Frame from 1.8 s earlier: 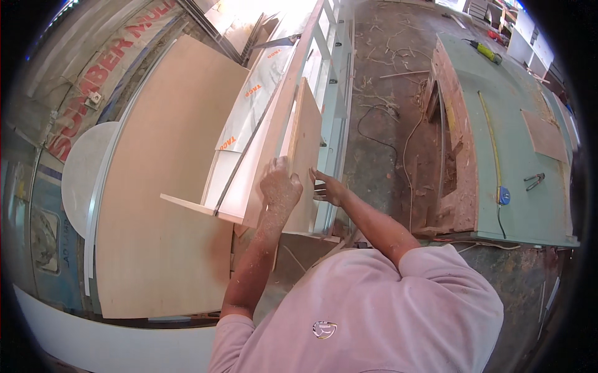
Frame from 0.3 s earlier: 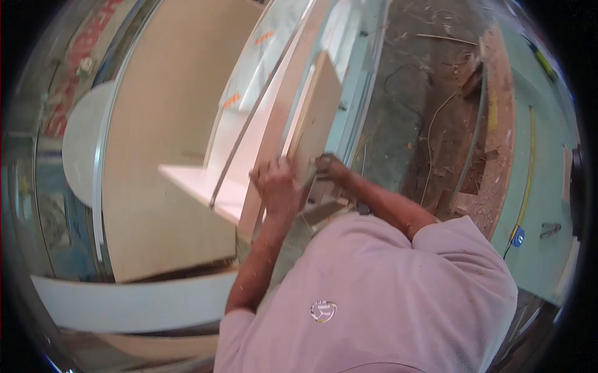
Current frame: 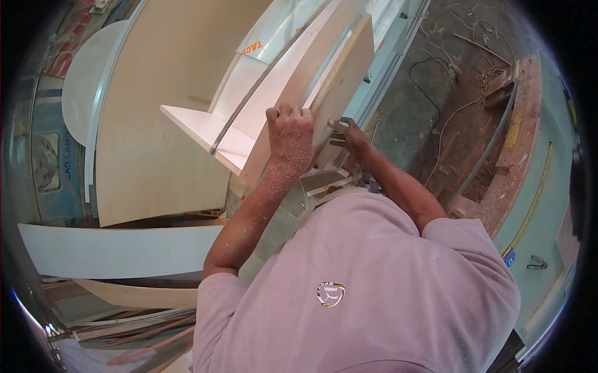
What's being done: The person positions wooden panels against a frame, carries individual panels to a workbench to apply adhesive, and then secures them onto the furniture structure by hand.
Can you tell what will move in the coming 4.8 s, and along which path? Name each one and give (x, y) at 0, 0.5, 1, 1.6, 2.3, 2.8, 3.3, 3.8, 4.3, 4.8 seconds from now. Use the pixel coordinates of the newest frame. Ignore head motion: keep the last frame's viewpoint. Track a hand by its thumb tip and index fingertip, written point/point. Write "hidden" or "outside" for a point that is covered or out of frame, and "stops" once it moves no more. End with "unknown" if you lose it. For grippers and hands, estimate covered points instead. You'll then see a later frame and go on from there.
rectangular plywood panel: (336, 91) (337, 94) (334, 92) (333, 87) (330, 94) (327, 93) (329, 94) (325, 95) (326, 103) (330, 99)
left hand: (304, 132)/(301, 122) (303, 136)/(303, 115) (303, 132)/(301, 113) (301, 131)/(300, 126) (307, 107)/(297, 92) (305, 109)/(297, 91) (303, 109)/(294, 92) (305, 110)/(289, 98) (293, 136)/(283, 122) (293, 136)/(284, 123)
right hand: (330, 121)/(337, 122) (329, 121)/(334, 122) (328, 122)/(334, 123) (324, 122)/(326, 123) (339, 104)/(332, 115) (360, 66)/(360, 81) (357, 68)/(354, 81) (354, 70)/(352, 82) (367, 62)/(360, 75) (366, 60)/(362, 74)

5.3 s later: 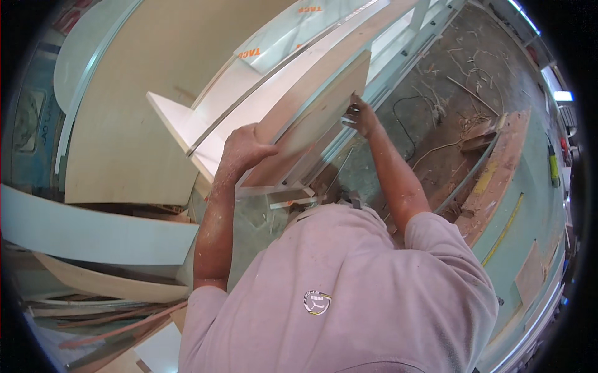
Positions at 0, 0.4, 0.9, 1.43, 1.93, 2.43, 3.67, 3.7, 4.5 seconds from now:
left hand: (274, 150)/(264, 139) (276, 148)/(264, 129) (322, 145)/(305, 118) (325, 137)/(307, 125) (312, 141)/(299, 137) (307, 137)/(294, 130) (264, 179)/(245, 194) (256, 188)/(238, 208) (249, 186)/(241, 198)
right hand: (355, 94)/(346, 104) (355, 92)/(345, 103) (362, 94)/(346, 109) (362, 97)/(344, 112) (357, 95)/(342, 110) (352, 96)/(338, 108) (336, 107)/(328, 92) (337, 106)/(329, 91) (331, 109)/(326, 97)

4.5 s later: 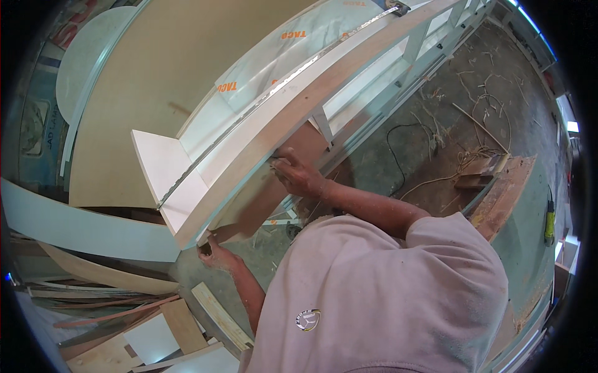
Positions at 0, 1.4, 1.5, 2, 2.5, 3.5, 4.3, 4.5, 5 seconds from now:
rectangular plywood panel: (263, 186) (270, 180) (270, 181) (267, 178) (264, 177) (257, 197) (238, 216) (245, 209) (253, 195)
left hand: (207, 233)/(202, 239) (204, 235)/(198, 242) (204, 235)/(198, 242) (201, 235)/(193, 244) (200, 232)/(195, 241) (212, 225)/(195, 238) (220, 219)/(208, 242) (225, 218)/(222, 232) (253, 213)/(244, 219)
right hand: (278, 175)/(271, 165) (320, 145)/(306, 158) (320, 145)/(307, 158) (317, 145)/(307, 158) (314, 145)/(304, 156) (292, 181)/(288, 172) (258, 188)/(246, 181) (265, 181)/(251, 174) (267, 180)/(250, 176)

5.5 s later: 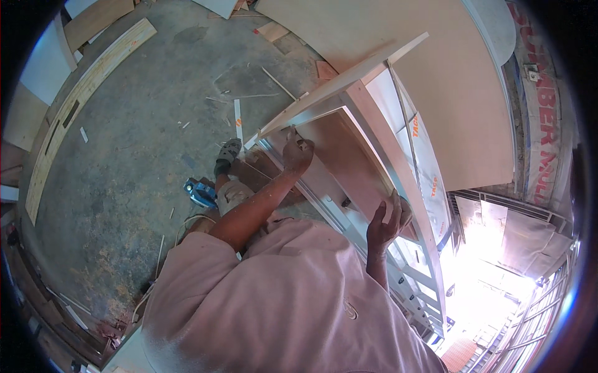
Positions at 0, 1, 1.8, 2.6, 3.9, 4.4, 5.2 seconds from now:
rectangular plywood panel: (349, 166) (352, 166) (353, 168) (350, 176) (350, 171) (346, 175) (363, 244)
left hand: (309, 140)/(292, 125) (308, 143)/(294, 125) (299, 138)/(293, 121) (283, 130)/(284, 118) (272, 126)/(280, 123) (285, 123)/(284, 115) (293, 177)/(290, 166)
right hand: (385, 204)/(395, 191) (386, 208)/(399, 195) (391, 210)/(400, 200) (406, 247)/(414, 243) (390, 227)/(406, 225) (386, 228)/(396, 230) (389, 290)/(398, 286)

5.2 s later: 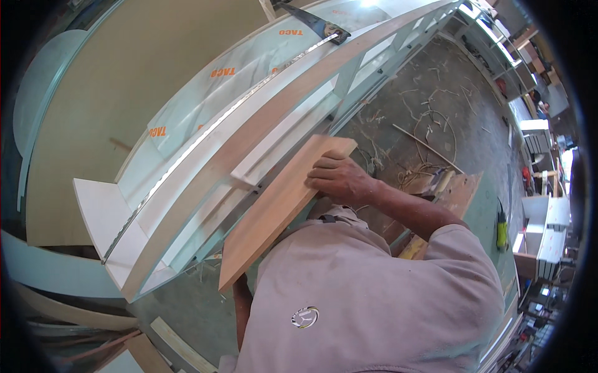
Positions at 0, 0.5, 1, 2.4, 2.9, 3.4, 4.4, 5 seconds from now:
rectangular plywood panel: (276, 203) (310, 153) (308, 143) (294, 125) (293, 128) (289, 128) (296, 126) (298, 122)
left hand: (221, 267)/(215, 264) (257, 218)/(247, 217) (268, 200)/(256, 192) (260, 182)/(257, 186) (256, 186)/(250, 187) (255, 190)/(249, 186) (263, 170)/(258, 169) (273, 157)/(254, 178)
right hand: (323, 193)/(312, 186) (363, 122)/(356, 114) (356, 105)/(351, 97) (350, 87)/(351, 77) (354, 84)/(351, 75) (341, 93)/(335, 90) (310, 60)/(319, 55) (306, 55)/(316, 46)

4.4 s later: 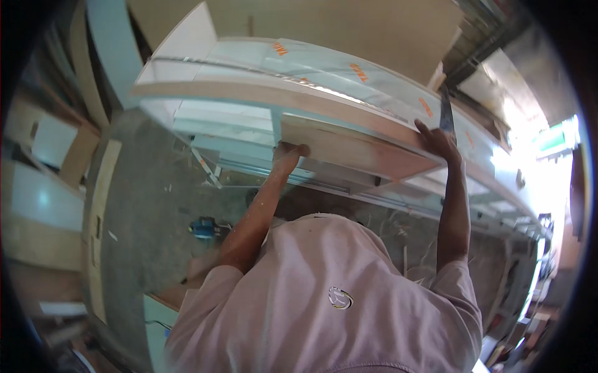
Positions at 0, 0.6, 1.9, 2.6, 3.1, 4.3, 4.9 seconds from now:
rectangular plywood panel: (355, 152) (360, 152) (353, 151) (352, 156) (345, 148) (353, 153) (326, 166)
left hand: (303, 145)/(301, 143) (318, 150)/(292, 145) (323, 147)/(282, 142) (307, 148)/(287, 137) (295, 144)/(273, 136) (299, 153)/(281, 142) (279, 161)/(272, 150)
right hand: (415, 129)/(424, 136) (416, 125)/(430, 131) (421, 128)/(429, 136) (408, 124)/(415, 133) (431, 115)/(426, 124) (384, 167)/(392, 153) (352, 172)/(359, 164)

